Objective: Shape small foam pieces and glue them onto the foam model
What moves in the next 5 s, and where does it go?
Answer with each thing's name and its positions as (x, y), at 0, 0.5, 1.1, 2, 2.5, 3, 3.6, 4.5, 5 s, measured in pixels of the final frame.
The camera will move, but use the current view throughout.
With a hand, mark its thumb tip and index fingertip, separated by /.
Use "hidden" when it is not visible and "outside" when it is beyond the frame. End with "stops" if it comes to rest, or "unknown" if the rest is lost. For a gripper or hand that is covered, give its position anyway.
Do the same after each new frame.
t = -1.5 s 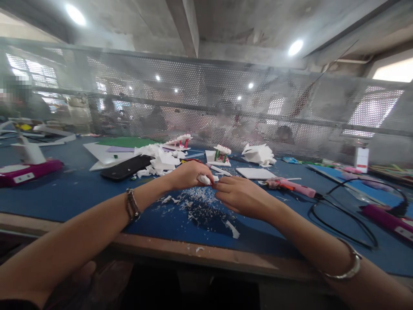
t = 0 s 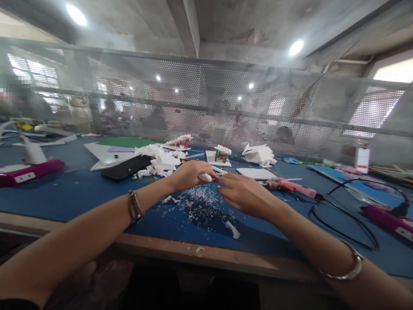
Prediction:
small white foam piece with red parts: (206, 177) (205, 181) (205, 182) (205, 182) (205, 185) (205, 184) (205, 173) (216, 177) (216, 190)
left hand: (213, 181)/(215, 182) (208, 186)/(211, 189) (206, 186)/(209, 186) (206, 186)/(209, 188) (204, 190)/(208, 190) (203, 189)/(207, 188) (211, 179)/(210, 177) (217, 181)/(215, 189) (223, 190)/(223, 201)
right hand: (222, 195)/(222, 197) (220, 201)/(220, 204) (220, 201)/(220, 203) (220, 201)/(221, 203) (218, 203)/(218, 205) (218, 202)/(219, 204) (223, 188)/(221, 191) (219, 187)/(217, 173) (220, 188)/(214, 184)

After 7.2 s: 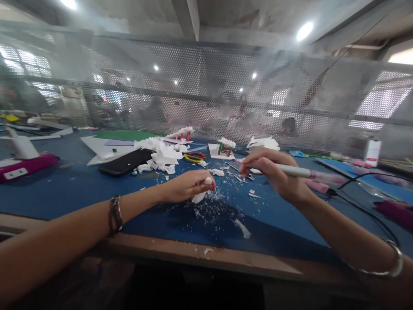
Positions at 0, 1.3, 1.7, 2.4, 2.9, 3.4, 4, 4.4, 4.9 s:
white pen tool with pink cap: (294, 171) (271, 199) (267, 202) (264, 200) (264, 206) (262, 210) (263, 211) (268, 211) (272, 215)
left hand: (216, 186)/(213, 193) (218, 192)/(204, 201) (217, 191)/(203, 199) (219, 190)/(203, 199) (217, 190)/(202, 198) (214, 190)/(202, 197) (214, 188)/(200, 194) (214, 185)/(203, 191) (213, 184)/(206, 187)
right hand: (252, 164)/(241, 167) (228, 189)/(218, 190) (228, 192)/(218, 193) (227, 190)/(218, 191) (226, 193)/(217, 192) (226, 193)/(216, 192) (227, 192)/(216, 192) (228, 192)/(218, 190) (229, 193)/(219, 189)

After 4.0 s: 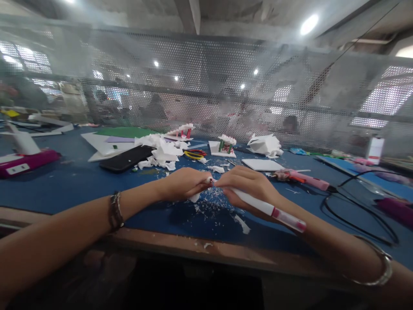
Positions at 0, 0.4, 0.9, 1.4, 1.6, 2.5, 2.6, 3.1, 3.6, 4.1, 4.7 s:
white pen tool with pink cap: (263, 207) (268, 207) (272, 211) (259, 215) (254, 220) (240, 219) (242, 223) (239, 176) (229, 182) (227, 183) (227, 177)
left hand: (214, 184)/(200, 190) (215, 182)/(203, 188) (213, 180)/(206, 184) (213, 179)/(202, 184) (213, 179)/(202, 183) (214, 182)/(203, 185) (214, 184)/(203, 187) (210, 175)/(202, 189) (210, 182)/(208, 190) (210, 181)/(204, 192) (211, 182)/(203, 192)
right hand: (227, 188)/(216, 188) (228, 188)/(218, 186) (229, 189)/(219, 185) (225, 193)/(217, 190) (223, 196)/(216, 194) (215, 205)/(224, 205) (214, 210)/(222, 206) (238, 172)/(223, 171) (229, 187)/(230, 185) (227, 185)/(229, 184) (227, 183)/(230, 183)

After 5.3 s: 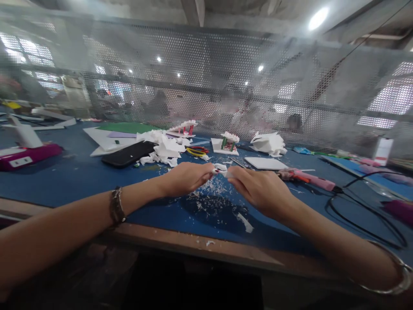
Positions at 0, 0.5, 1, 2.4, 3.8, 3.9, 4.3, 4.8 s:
white pen tool with pink cap: (229, 175) (231, 171) (232, 171) (234, 164) (230, 169) stops
left hand: (210, 176)/(206, 180) (209, 169)/(208, 171) (210, 169)/(207, 171) (209, 164)/(204, 175) (211, 172)/(208, 174) stops
right hand: (231, 179)/(234, 180) (231, 175)/(233, 177) (230, 175)/(232, 177) (236, 168)/(237, 171) (231, 174)/(233, 175) stops

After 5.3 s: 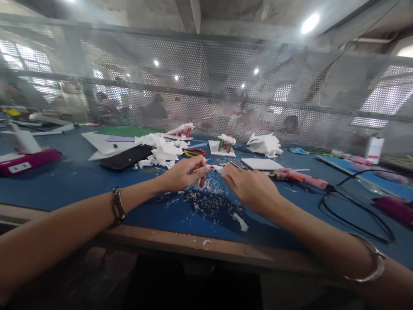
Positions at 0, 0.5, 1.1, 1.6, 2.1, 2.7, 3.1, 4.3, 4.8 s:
small white foam piece with red parts: (202, 174) (203, 168) (203, 167) stops
left hand: (210, 171)/(204, 175) (207, 172)/(206, 173) (205, 169)/(204, 170) (206, 170)/(205, 172) (204, 162)/(205, 169) (210, 170)/(206, 170) (208, 168)/(207, 168) stops

